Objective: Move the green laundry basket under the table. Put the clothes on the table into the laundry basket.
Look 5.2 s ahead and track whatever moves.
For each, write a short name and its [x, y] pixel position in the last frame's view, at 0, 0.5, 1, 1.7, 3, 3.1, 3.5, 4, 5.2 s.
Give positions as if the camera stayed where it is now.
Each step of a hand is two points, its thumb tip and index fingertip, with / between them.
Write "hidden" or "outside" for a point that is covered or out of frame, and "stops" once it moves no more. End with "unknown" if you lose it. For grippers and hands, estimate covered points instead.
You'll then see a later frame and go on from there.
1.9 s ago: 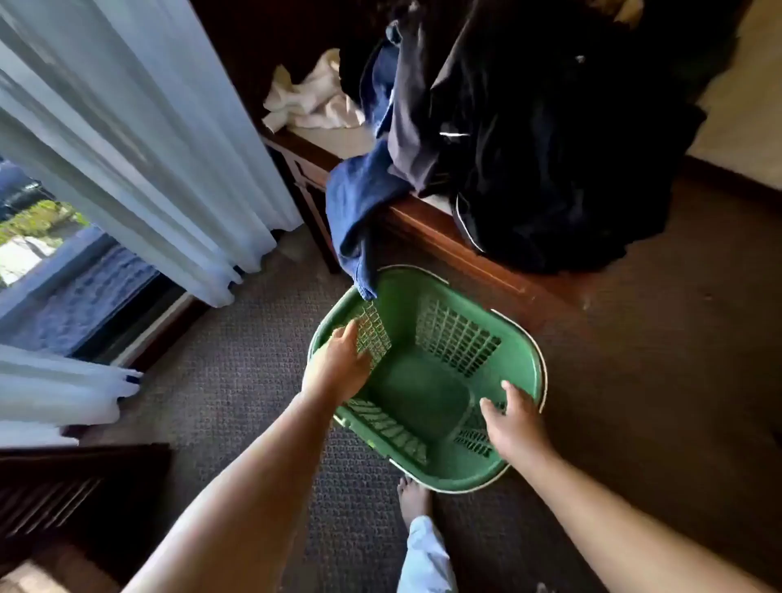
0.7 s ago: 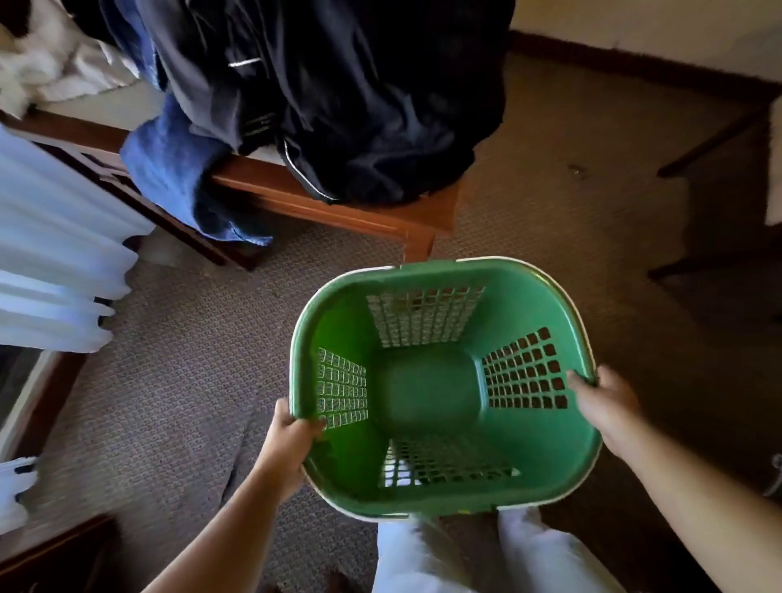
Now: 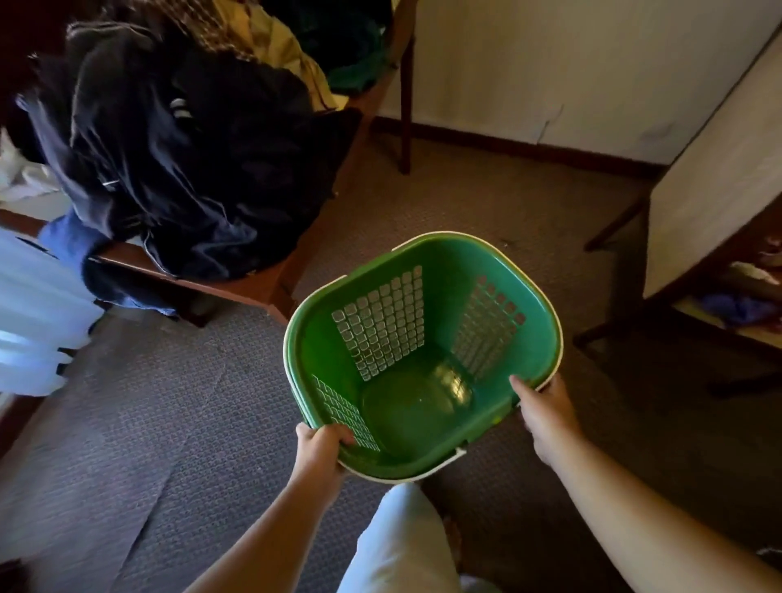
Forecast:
green laundry basket: [422, 357] [431, 285] [403, 280] [379, 287] stops
brown checked shirt: [195, 22] [195, 22] [195, 22] [195, 22] [195, 22] [195, 22] [195, 22] [195, 22] outside
khaki garment: [281, 51] [281, 51] [281, 51] [281, 51] [281, 51] [281, 51] [281, 51] [281, 51] [296, 12]
left hand: [346, 449]/[331, 426] [388, 346]/[370, 335] [406, 323]/[379, 321] [431, 275]/[395, 281] [400, 184]/[366, 163] [386, 159]/[351, 134] [340, 89]/[293, 57] outside outside
right hand: [509, 381]/[526, 369] [503, 266]/[516, 260] [465, 241]/[469, 234] [454, 256]/[427, 241] [427, 175]/[394, 143] [416, 155]/[383, 119] [363, 77]/[329, 37] [264, 5]/outside outside

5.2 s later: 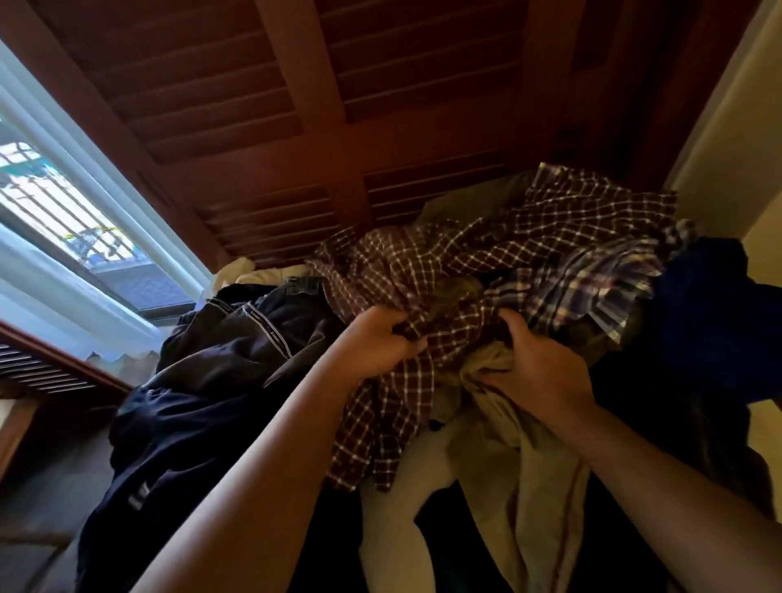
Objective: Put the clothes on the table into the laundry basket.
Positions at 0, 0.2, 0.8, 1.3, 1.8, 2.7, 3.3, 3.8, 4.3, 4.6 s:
brown checked shirt: [434, 287] [439, 324] [433, 340] [459, 364] [443, 361] outside outside outside outside outside
khaki garment: [513, 459] [521, 526] [532, 499] [552, 582] [516, 585] outside hidden outside outside outside
left hand: [424, 339]/[424, 328] [413, 332]/[415, 316] [376, 391]/[377, 348] [410, 419]/[410, 383] [422, 463]/[425, 386] outside outside outside outside outside
right hand: [467, 371]/[501, 309] [473, 364]/[494, 310] [448, 361]/[483, 321] [465, 458]/[471, 445] [463, 590]/[447, 468] outside outside outside outside outside

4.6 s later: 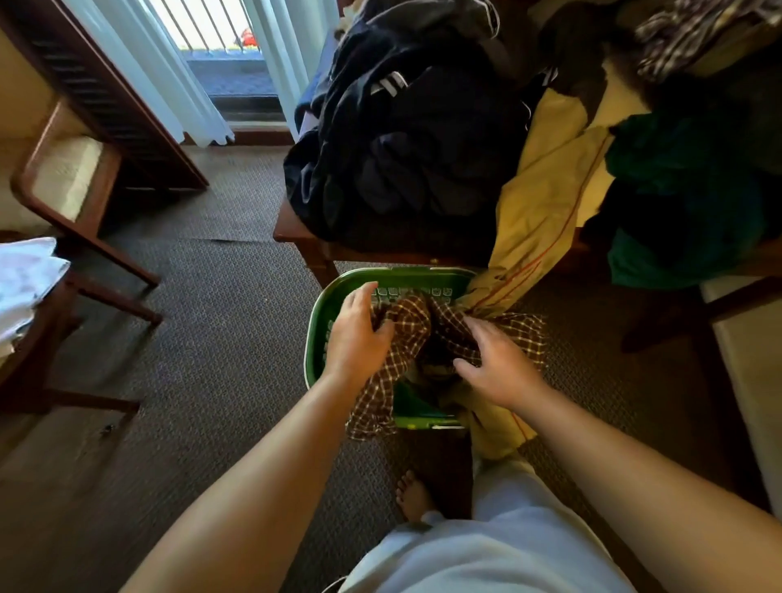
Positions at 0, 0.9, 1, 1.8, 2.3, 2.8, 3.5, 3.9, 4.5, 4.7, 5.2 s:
khaki garment: [525, 245] [489, 320] [486, 322] [462, 346] [433, 361] [411, 373] stops
dark navy garment: [428, 171] [428, 171] [428, 171] [428, 171] [428, 171] [428, 171] [428, 171] [459, 160] [479, 206] [472, 218] [497, 213]
black garment with white stripes: [354, 116] [354, 116] [354, 116] [354, 116] [354, 116] [354, 116] [354, 116] [354, 116] [380, 147] [383, 130] [393, 153]
left hand: [391, 321]/[371, 280] [473, 330]/[466, 302] [479, 328]/[470, 305] [486, 337]/[477, 334] [418, 326]/[401, 318] [435, 325]/[420, 309] [461, 144]/[412, 91] [461, 138]/[457, 114] [394, 187]/[408, 173] [430, 145]/[433, 147] [402, 131]/[397, 116]
right hand: [455, 358]/[467, 314] [521, 317]/[528, 299] [517, 315]/[525, 297] [507, 329]/[504, 298] [440, 313]/[426, 296] [457, 314]/[445, 288] [480, 145]/[479, 89] [469, 157]/[449, 108] [495, 197]/[480, 174] [481, 200]/[459, 190] [503, 207]/[481, 144]

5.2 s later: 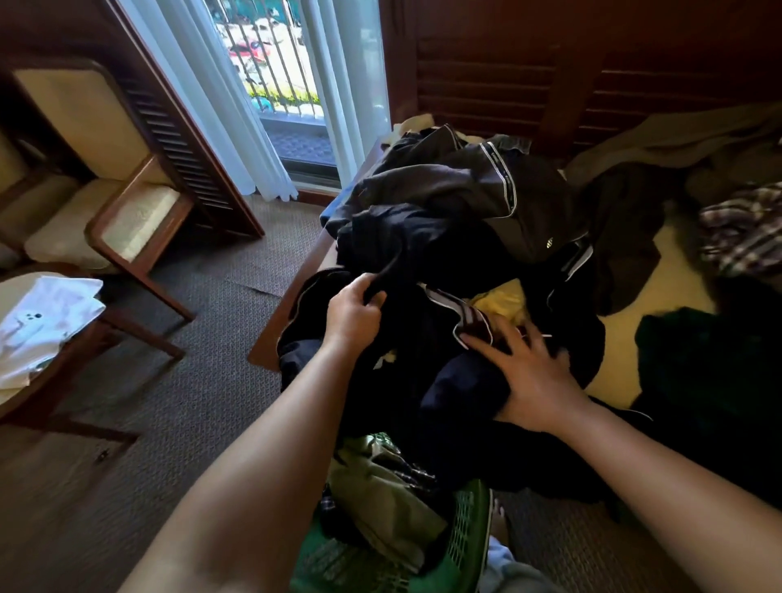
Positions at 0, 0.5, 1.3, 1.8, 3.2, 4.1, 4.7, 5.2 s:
dark navy garment: [477, 410] [476, 462] [498, 437] [426, 508] [410, 560] stops
black garment with white stripes: [391, 293] [395, 344] [400, 327] [377, 365] [423, 397] [413, 405] [399, 426] [391, 438]
left hand: [386, 297]/[386, 278] [391, 414]/[395, 416] [381, 375]/[398, 330] [321, 469]/[313, 410] [384, 432]/[384, 372] [383, 516]/[406, 456] [332, 528]/[361, 465] [318, 515]/[332, 453]
right hand: [476, 417]/[469, 332] [485, 496]/[485, 471] [490, 415]/[498, 385] [411, 561]/[428, 533] [466, 336]/[445, 306] [468, 355]/[454, 327] [479, 469]/[453, 399] [418, 525]/[425, 492]

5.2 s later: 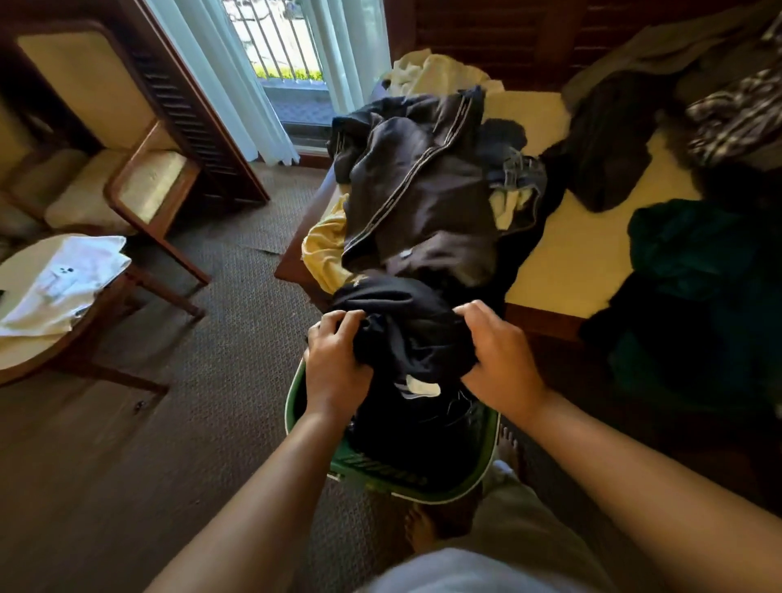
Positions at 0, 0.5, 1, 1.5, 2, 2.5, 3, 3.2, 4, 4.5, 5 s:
black garment with white stripes: [409, 336] [432, 365] [436, 375] [428, 398] [416, 408] [417, 419] [409, 419] [402, 403] [410, 416] stops
gray trousers with side stripe: [422, 196] [422, 196] [422, 196] [422, 196] [422, 196] [422, 196] [422, 196] [422, 196] [422, 196] [422, 196] [403, 190]
left hand: [356, 363]/[363, 318] [352, 370]/[356, 324] [382, 335]/[392, 291] [379, 373]/[390, 325] [364, 421]/[371, 366] [391, 444]/[399, 402] [386, 465]/[381, 425] [378, 461]/[371, 424] [393, 350]/[390, 312] [442, 229]/[393, 167] [401, 189]/[406, 159]
right hand: [443, 344]/[447, 325] [480, 336]/[477, 291] [507, 292]/[509, 287] [483, 344]/[487, 343] [462, 410]/[470, 393] [468, 442]/[502, 414] [434, 394]/[444, 377] [418, 385]/[427, 365] [410, 356]/[411, 319] [452, 224]/[453, 186] [440, 166]/[437, 133]

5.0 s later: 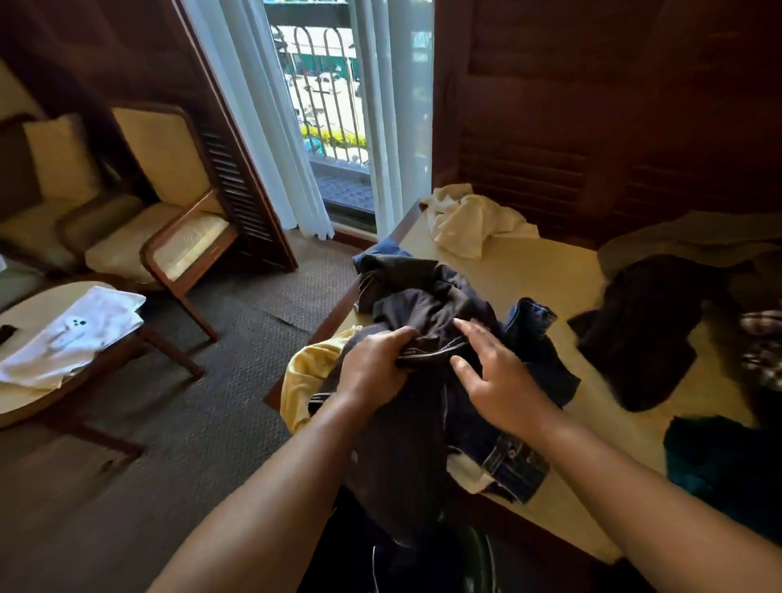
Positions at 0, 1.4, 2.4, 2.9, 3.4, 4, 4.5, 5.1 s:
gray trousers with side stripe: [409, 367] [429, 325] [431, 331] [421, 297] [308, 431] outside outside outside
cream cloth: [470, 220] [477, 212] [489, 242] [478, 232] [359, 365] outside outside outside
left hand: [407, 365]/[420, 329] [422, 299]/[417, 267] [456, 297]/[421, 276] [403, 275]/[389, 245] [257, 410]/[213, 371] outside outside outside/[258, 562]
right hand: [452, 359]/[455, 318] [462, 247]/[467, 215] [473, 287]/[468, 263] [471, 240]/[469, 220] [348, 353]/[347, 324] outside outside outside/[361, 566]

